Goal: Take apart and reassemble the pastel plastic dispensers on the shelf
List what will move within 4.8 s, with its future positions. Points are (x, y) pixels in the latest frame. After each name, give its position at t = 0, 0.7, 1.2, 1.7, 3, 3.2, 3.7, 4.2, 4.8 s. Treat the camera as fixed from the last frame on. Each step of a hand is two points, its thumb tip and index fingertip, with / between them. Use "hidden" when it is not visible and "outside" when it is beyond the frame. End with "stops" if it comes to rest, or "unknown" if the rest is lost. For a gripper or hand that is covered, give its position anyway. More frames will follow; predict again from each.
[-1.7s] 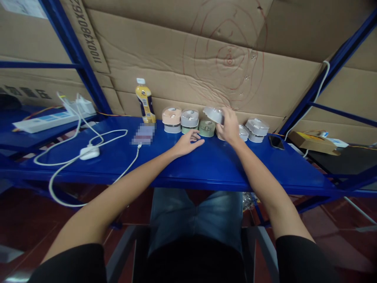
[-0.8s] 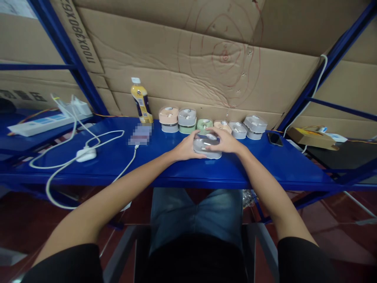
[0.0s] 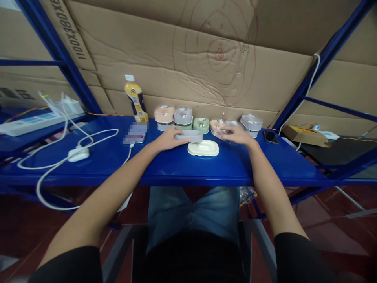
gray plastic dispenser: (190, 137) (205, 144) (203, 144) (206, 133) (232, 119) (235, 120) stops
green plastic dispenser: (201, 125) (201, 125) (201, 125) (201, 125) (201, 125) (201, 125) (199, 129) (205, 140) (199, 145)
clear plastic lid: (224, 131) (206, 139) (203, 141) (208, 130) (233, 116) (236, 117) hidden hidden hidden
clear plastic lid: hidden hidden hidden hidden hidden hidden hidden (203, 137) (210, 132)
left hand: (190, 141)/(185, 139) (206, 155)/(201, 127) (206, 155)/(203, 132) (200, 142)/(194, 125) (198, 143)/(196, 132) (198, 143)/(196, 133) (195, 137)/(194, 133) (192, 137)/(190, 132) (199, 155)/(201, 135)
right hand: (218, 136)/(217, 130) (201, 150)/(196, 133) (202, 153)/(196, 134) (211, 142)/(209, 124) (230, 124)/(231, 124) (211, 127)/(213, 121) (196, 135)/(200, 130) (200, 143)/(202, 128) (206, 142)/(206, 128)

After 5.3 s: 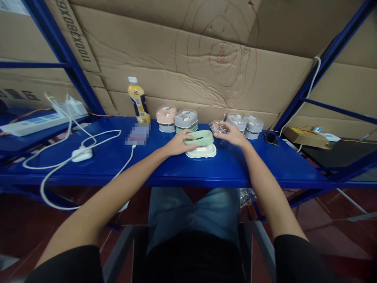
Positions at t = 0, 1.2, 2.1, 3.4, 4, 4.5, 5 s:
green plastic dispenser: (199, 138) (203, 145) (202, 142) (218, 121) (218, 121) (221, 122) (221, 122)
clear plastic lid: (220, 128) (204, 141) (202, 138) (219, 118) (210, 124) (204, 126) (205, 123)
left hand: (198, 146)/(196, 144) (203, 158)/(202, 127) (201, 153)/(199, 130) (199, 132)/(191, 114) stops
right hand: (214, 136)/(215, 126) (201, 156)/(193, 135) (203, 152)/(198, 132) (214, 121)/(223, 117) (213, 126)/(215, 119) (204, 131)/(203, 127) (207, 127)/(204, 124)

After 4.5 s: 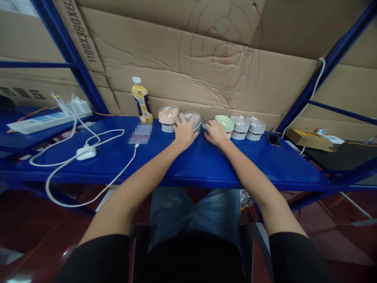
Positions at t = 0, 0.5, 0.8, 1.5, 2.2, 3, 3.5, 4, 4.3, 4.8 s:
gray plastic dispenser: (191, 120) (188, 120) (186, 121) (185, 123) (185, 121) (187, 121) (188, 120) (202, 119) (208, 143) (206, 147)
clear plastic lid: (206, 127) (207, 123) (209, 114) (204, 117) (223, 117) (222, 118) hidden hidden hidden hidden
clear plastic lid: hidden hidden hidden hidden hidden hidden hidden (201, 115) (208, 138) (204, 143)
left hand: (200, 133)/(194, 117) (199, 133)/(193, 116) (203, 117)/(192, 105) (196, 109)/(193, 104) (192, 131)/(193, 116) (192, 130)/(194, 117) (190, 128)/(195, 115) (195, 130)/(205, 114) (195, 147)/(208, 137) (202, 157)/(202, 132)
right hand: (206, 132)/(205, 127) (209, 128)/(206, 125) (216, 116)/(220, 114) (204, 127)/(211, 107) (219, 118)/(230, 115) (218, 117)/(228, 117) (229, 108)/(230, 109) (212, 120)/(216, 111) (210, 154)/(203, 134) (204, 158)/(203, 138)

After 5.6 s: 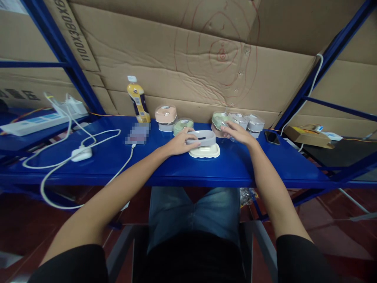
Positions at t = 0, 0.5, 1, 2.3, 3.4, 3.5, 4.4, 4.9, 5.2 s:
gray plastic dispenser: (201, 138) (195, 135) (206, 146) (205, 135) (204, 125) stops
green plastic dispenser: (183, 126) (183, 126) (183, 126) (185, 127) (203, 148) (203, 147) (190, 134) (203, 142) (205, 145)
clear plastic lid: (227, 130) (224, 129) (206, 142) (205, 131) hidden hidden hidden hidden hidden
clear plastic lid: hidden hidden hidden (185, 124) (201, 143) (202, 142) (225, 138) (224, 130) (206, 140)
left hand: (200, 144)/(198, 143) (195, 141)/(190, 139) (206, 159)/(203, 129) (190, 136)/(190, 128) (200, 158)/(203, 133) (201, 158)/(203, 132) (190, 138)/(186, 137) (201, 148)/(200, 132) (206, 155)/(205, 132)
right hand: (218, 128)/(219, 125) (217, 139)/(218, 127) (204, 156)/(200, 136) (210, 141)/(213, 135) (199, 157)/(195, 133) (200, 157)/(196, 134) (224, 148)/(221, 136) (218, 141)/(216, 125) (206, 153)/(198, 135)

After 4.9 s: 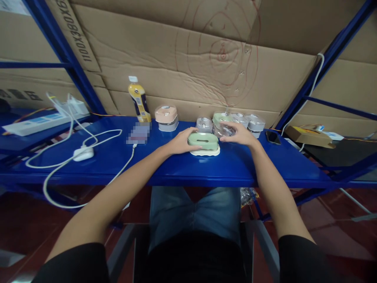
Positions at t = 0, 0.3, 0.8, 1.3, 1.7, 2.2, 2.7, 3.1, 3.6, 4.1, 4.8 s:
green plastic dispenser: (203, 141) (206, 145) (208, 146) (208, 147) (200, 147) (188, 128) (187, 124) stops
pink plastic dispenser: (166, 114) (166, 114) (166, 114) (166, 114) (166, 114) (166, 114) (170, 114) (180, 106) (207, 145) (208, 142) (206, 141)
clear plastic lid: (225, 130) (207, 140) (208, 141) (208, 143) (200, 143) (187, 124) hidden hidden hidden hidden hidden
clear plastic lid: hidden hidden hidden hidden hidden hidden hidden (179, 101) (206, 141) (229, 128) (223, 132)
left hand: (202, 147)/(201, 132) (207, 155)/(206, 132) (206, 158)/(207, 132) (206, 160)/(207, 131) (199, 160)/(198, 139) (198, 134)/(186, 127) (178, 117)/(163, 105) (183, 118)/(175, 99) (202, 157)/(206, 131) (201, 150)/(205, 146) (206, 150)/(204, 131)
right hand: (219, 141)/(216, 125) (206, 153)/(199, 135) (205, 152)/(197, 137) (204, 154)/(197, 137) (203, 154)/(200, 136) (206, 138)/(204, 138) (208, 137)/(206, 138) (210, 132)/(209, 128) (203, 154)/(200, 132) (222, 133)/(224, 129) (215, 144)/(213, 128)

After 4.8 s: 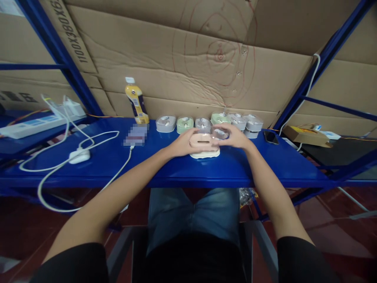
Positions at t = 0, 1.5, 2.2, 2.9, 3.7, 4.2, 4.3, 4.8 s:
pink plastic dispenser: (204, 142) (205, 144) (203, 119) stops
gray plastic dispenser: (166, 123) (166, 123) (166, 123) (168, 122) (204, 147) (205, 147) (207, 147) (192, 136)
clear plastic lid: (220, 133) (205, 140) (205, 115) stops
clear plastic lid: hidden hidden hidden hidden (201, 143) (223, 127) stops
left hand: (205, 151)/(202, 131) (202, 155)/(202, 134) (209, 117)/(199, 114) (174, 127)/(163, 119) (200, 160)/(205, 134) (201, 156)/(205, 145) (203, 155)/(206, 150) (190, 142)/(188, 138)
right hand: (213, 144)/(211, 129) (204, 143)/(201, 132) (236, 113)/(228, 120) (235, 114)/(228, 123) (198, 160)/(196, 132) (215, 132)/(217, 124) (216, 131)/(220, 124) (217, 134)/(221, 126)

